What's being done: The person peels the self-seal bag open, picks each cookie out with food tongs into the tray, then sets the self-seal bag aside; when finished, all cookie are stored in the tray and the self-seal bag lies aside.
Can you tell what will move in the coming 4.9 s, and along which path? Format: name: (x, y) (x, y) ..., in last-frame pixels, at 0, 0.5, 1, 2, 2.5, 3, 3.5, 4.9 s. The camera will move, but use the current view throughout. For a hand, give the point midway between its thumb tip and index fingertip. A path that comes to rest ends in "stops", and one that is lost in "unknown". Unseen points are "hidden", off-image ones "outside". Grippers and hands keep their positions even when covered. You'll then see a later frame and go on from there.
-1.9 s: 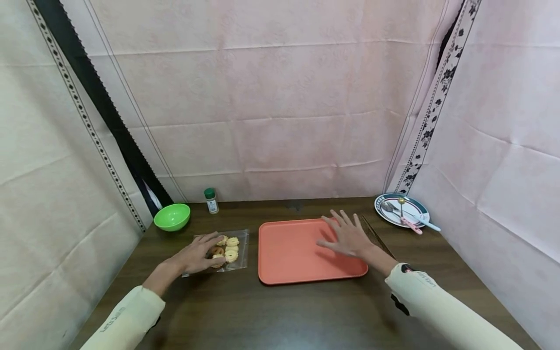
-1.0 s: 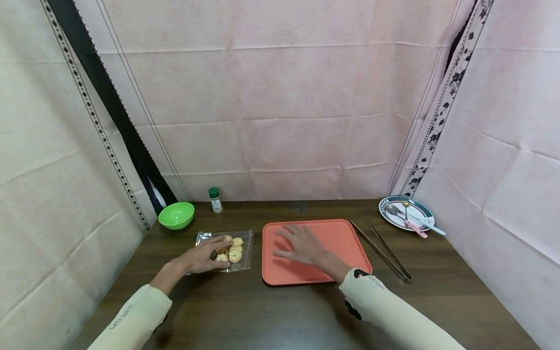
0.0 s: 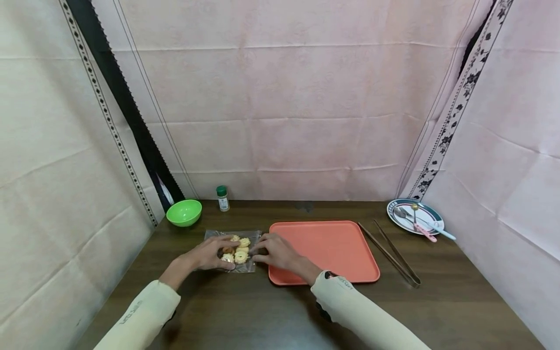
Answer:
right hand: (249, 257) (250, 257) (252, 254) (249, 263) (256, 261) (255, 250) (256, 245) (263, 238)

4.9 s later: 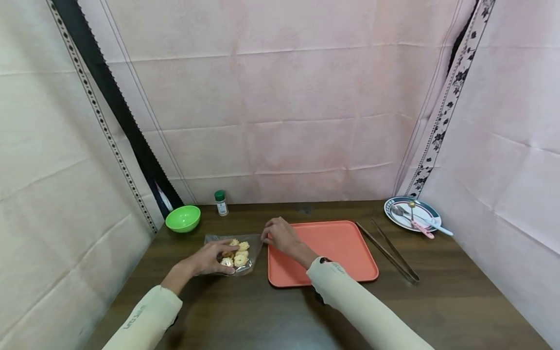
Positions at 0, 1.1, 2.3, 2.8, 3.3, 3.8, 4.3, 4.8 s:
metal food tongs: (390, 252) (390, 252) (389, 253) (390, 254) (393, 254) (397, 254) (379, 242) (342, 244)
left hand: (236, 258) (235, 261) (244, 257) (247, 260) (245, 259) (243, 255) (242, 253) (241, 250)
right hand: (261, 241) (263, 271) (372, 241) (381, 248) (387, 247) (390, 248) (374, 240) (338, 244)

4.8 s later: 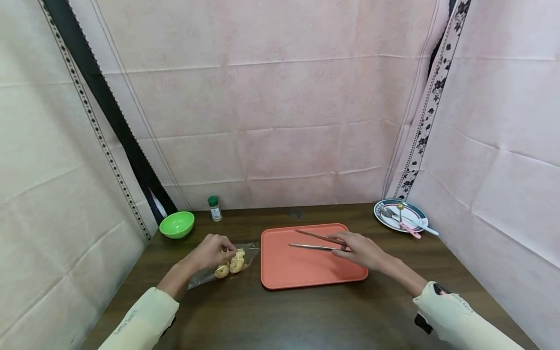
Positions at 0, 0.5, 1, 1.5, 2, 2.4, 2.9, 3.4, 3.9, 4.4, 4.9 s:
metal food tongs: (332, 244) (304, 247) (288, 249) (286, 250) (279, 247) (286, 254) (276, 256) (276, 258) (292, 249) (327, 240) (349, 236)
round golden cookie: (235, 266) (236, 267) (236, 266) (236, 266) (236, 266) (236, 267) (235, 266) (236, 266) (252, 254) (289, 240) (314, 233)
right hand: (328, 244) (300, 247) (286, 249) (283, 249) (277, 247) (284, 253) (272, 257) (271, 259) (289, 249) (324, 240) (347, 236)

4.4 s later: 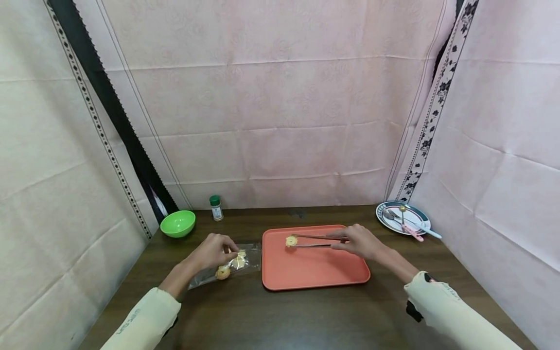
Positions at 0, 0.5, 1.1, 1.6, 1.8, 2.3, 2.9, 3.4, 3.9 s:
metal food tongs: (330, 242) (352, 238) (355, 238) (341, 241) (332, 243) (303, 247) (283, 250) (273, 251) (277, 251)
round golden cookie: (291, 241) (316, 234) stops
right hand: (326, 242) (349, 238) (352, 238) (336, 242) (328, 243) (298, 248) (279, 251) (268, 252) (273, 252)

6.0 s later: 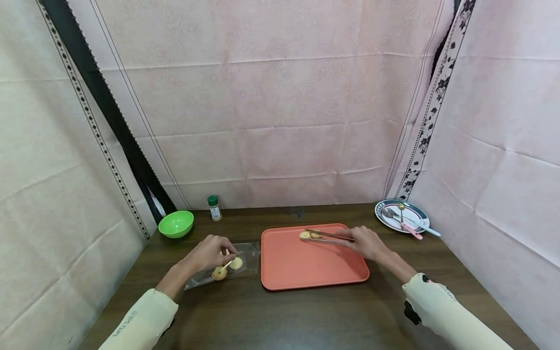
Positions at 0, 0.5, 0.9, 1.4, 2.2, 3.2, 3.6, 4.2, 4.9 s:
metal food tongs: (341, 239) (341, 239) (330, 240) (308, 243) (299, 248) (275, 260) (286, 256) (277, 260) (273, 260)
right hand: (335, 239) (334, 237) (325, 239) (307, 244) (293, 250) (273, 264) (283, 259) (274, 262) (269, 262)

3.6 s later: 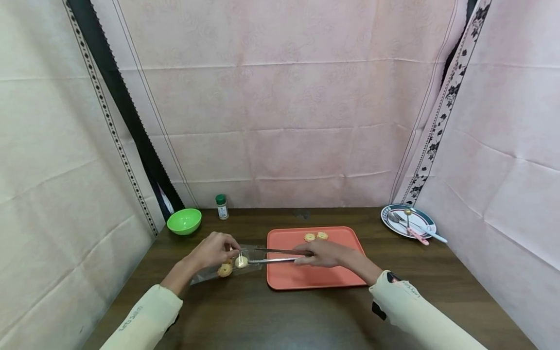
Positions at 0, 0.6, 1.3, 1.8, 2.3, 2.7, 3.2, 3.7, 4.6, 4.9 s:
metal food tongs: (292, 256) (283, 259) (279, 260) (298, 254) (322, 243) (331, 241) (334, 240) (329, 242) (302, 256) (291, 256)
round pale cookie: (242, 262) (242, 262) (243, 261) (259, 255) (285, 241) (295, 237) stops
right hand: (290, 259) (280, 262) (276, 261) (294, 255) (317, 244) (325, 241) (329, 241) (325, 243) (299, 257) (286, 257)

